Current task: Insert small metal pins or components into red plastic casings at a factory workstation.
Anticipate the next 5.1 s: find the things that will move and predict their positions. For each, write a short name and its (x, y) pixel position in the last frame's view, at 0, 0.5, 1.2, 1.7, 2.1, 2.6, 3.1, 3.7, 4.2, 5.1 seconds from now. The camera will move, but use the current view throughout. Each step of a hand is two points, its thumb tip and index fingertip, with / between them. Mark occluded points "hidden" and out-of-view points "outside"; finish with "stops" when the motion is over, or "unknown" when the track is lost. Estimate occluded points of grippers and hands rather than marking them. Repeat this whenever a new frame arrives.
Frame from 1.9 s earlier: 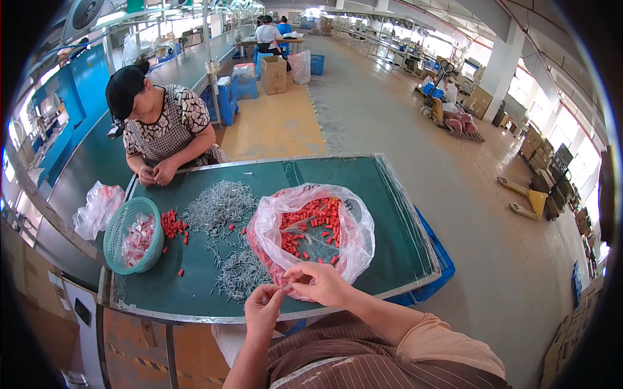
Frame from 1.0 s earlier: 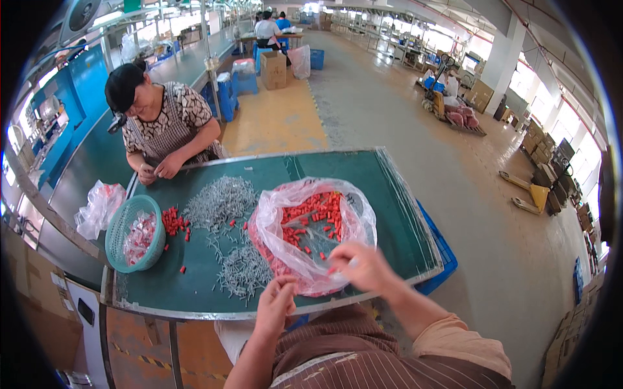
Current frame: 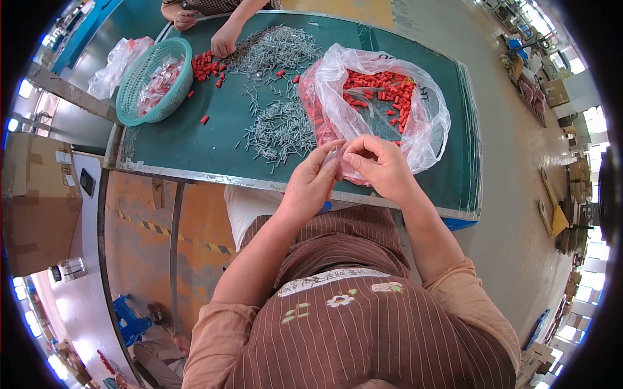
small clear zip bag: (337, 156) (362, 143) (338, 151) (331, 159) (325, 169) (287, 175) (275, 175) (276, 168) (292, 150) (305, 148)
left hand: (337, 160)/(341, 144) (322, 153)/(328, 152) (330, 154)/(328, 155) (324, 159)/(323, 162) (325, 173)/(320, 175) (282, 181)/(284, 182) (268, 182)/(271, 183) (272, 170)/(273, 172) (288, 150)/(283, 153) (303, 152)/(297, 154)
right hand: (348, 159)/(347, 157) (370, 138)/(370, 130) (347, 153)/(342, 129) (343, 151)/(342, 136) (330, 169)/(330, 166) (300, 166)/(295, 163) (290, 135)/(288, 134) (297, 114)/(296, 118) (295, 141)/(294, 138) (315, 142)/(309, 136)

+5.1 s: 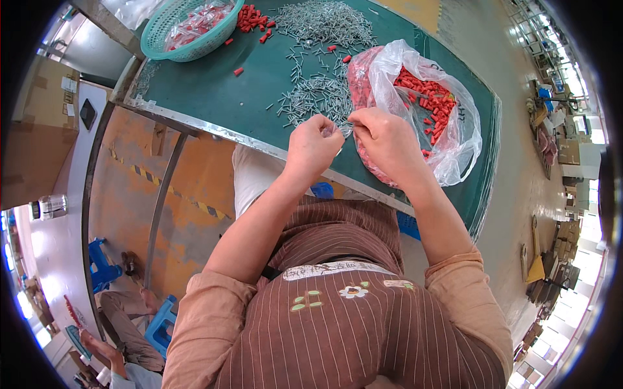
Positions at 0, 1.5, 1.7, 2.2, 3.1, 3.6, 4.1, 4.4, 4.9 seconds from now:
small clear zip bag: (345, 131) (312, 130) (317, 134) (346, 146) (339, 150) (342, 151) (337, 149) (338, 148) (355, 139)
pinch of small red plastic casings: hidden hidden hidden hidden hidden (401, 140) (396, 141) (393, 141) (384, 143)
left hand: (340, 134)/(331, 134) (306, 130)/(301, 136) (311, 137)/(308, 141) (344, 148)/(339, 152) (333, 150)/(331, 155) (336, 151)/(332, 154) (332, 151)/(328, 154) (331, 147)/(327, 151) (350, 142)/(343, 143)
right hand: (359, 128)/(354, 120) (351, 168)/(353, 165) (346, 166)/(348, 161) (356, 153)/(356, 146) (418, 154)/(417, 151) (403, 147)/(407, 143) (398, 133)/(402, 128) (409, 133)/(410, 129) (390, 152)/(388, 138)

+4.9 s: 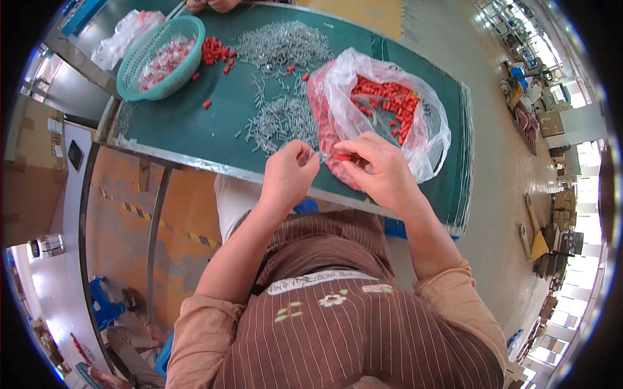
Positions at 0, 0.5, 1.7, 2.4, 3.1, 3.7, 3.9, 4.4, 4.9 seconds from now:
small clear zip bag: (320, 158) (323, 176) (320, 173) (328, 174) (341, 179) (342, 173) (345, 172) (358, 178) hidden
left hand: (315, 161)/(309, 163) (322, 176)/(316, 180) (316, 174)/(310, 176) (326, 171)/(323, 177) (336, 178)/(329, 182) (333, 173)/(331, 173) (336, 173)/(333, 173) (335, 182)/(339, 176) (350, 177)/(353, 165)
right hand: (351, 164)/(346, 152) (333, 186)/(334, 178) (358, 158)/(353, 151) (340, 183)/(338, 174) (350, 183)/(353, 176) (353, 176)/(351, 163) (356, 176)/(353, 163) (374, 183)/(376, 173) (445, 183)/(447, 173)

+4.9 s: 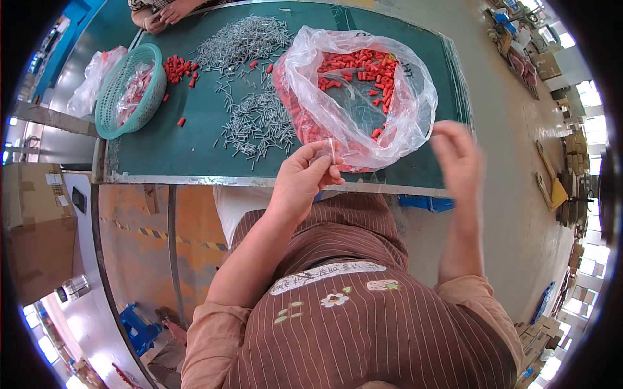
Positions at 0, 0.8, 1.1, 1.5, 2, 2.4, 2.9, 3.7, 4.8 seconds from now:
small clear zip bag: (327, 152) (315, 147) (306, 153) (302, 155) (295, 159) (290, 171) (273, 169) (273, 158) (285, 138)
left hand: (330, 157)/(333, 142) (288, 154)/(299, 140) (300, 156)/(302, 152) (298, 158)/(299, 159) (299, 169)/(295, 170) (285, 171)/(285, 175) (266, 180)/(267, 180) (265, 162)/(265, 165) (280, 144)/(279, 146)
right hand: (439, 142)/(439, 130) (324, 147)/(314, 121) (312, 152)/(299, 124) (308, 145)/(299, 122) (301, 162)/(302, 158) (298, 174)/(297, 171) (276, 136)/(275, 131) (275, 131)/(275, 129) (295, 145)/(286, 132)

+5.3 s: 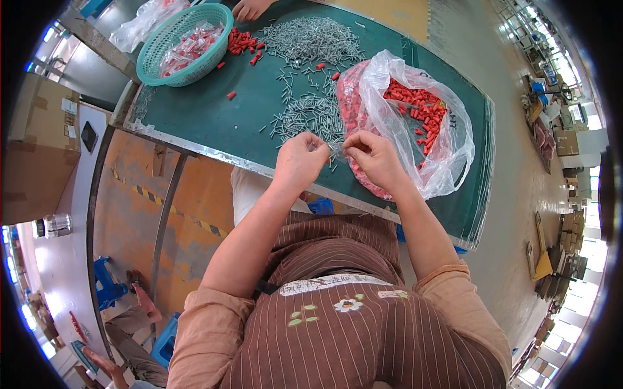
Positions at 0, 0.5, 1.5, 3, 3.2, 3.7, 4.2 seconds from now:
small clear zip bag: (336, 149) (310, 145) (310, 150) (353, 160) (351, 162) (357, 164) (359, 166)
pinch of small red plastic casings: hidden hidden hidden (364, 156) (354, 162) (357, 167) (360, 173)
left hand: (325, 150)/(322, 151) (301, 142)/(295, 143) (302, 150)/(300, 153) (347, 162)/(342, 165) (349, 162)/(345, 166) (354, 169)/(349, 170) (352, 169)/(348, 170)
right hand: (350, 153)/(346, 148) (408, 113)/(406, 109) (379, 131)/(379, 126) (367, 165)/(365, 152) (357, 170)/(354, 155) (365, 173)/(365, 166) (369, 171)/(371, 164)

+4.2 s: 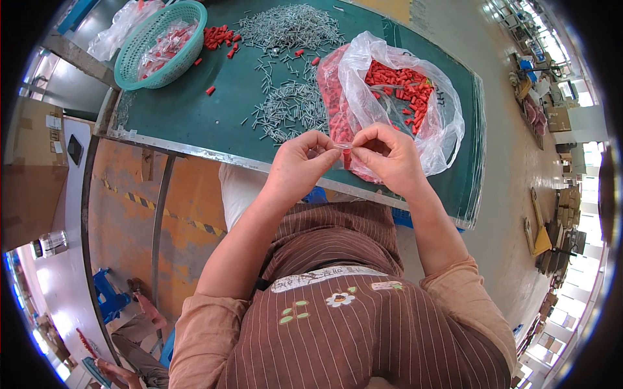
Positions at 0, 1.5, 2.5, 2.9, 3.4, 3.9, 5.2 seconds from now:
small clear zip bag: (345, 151) (480, 155) hidden hidden hidden hidden hidden
small clear zip bag: hidden hidden (334, 146) (339, 148) (339, 152) (329, 151) (296, 171)
pinch of small red plastic casings: (347, 159) (480, 158) hidden hidden hidden hidden hidden
left hand: (338, 155)/(334, 156) (324, 155)/(333, 145) (322, 147)/(327, 130) (333, 150)/(329, 143) (330, 155)/(331, 154) (328, 159)/(323, 160) (287, 181)/(286, 182)
right hand: (356, 156)/(357, 148) (486, 159)/(486, 153) (342, 147)/(341, 142) (345, 151)/(343, 149) (346, 147)/(345, 145) (339, 154)/(341, 150) (306, 136)/(310, 132)

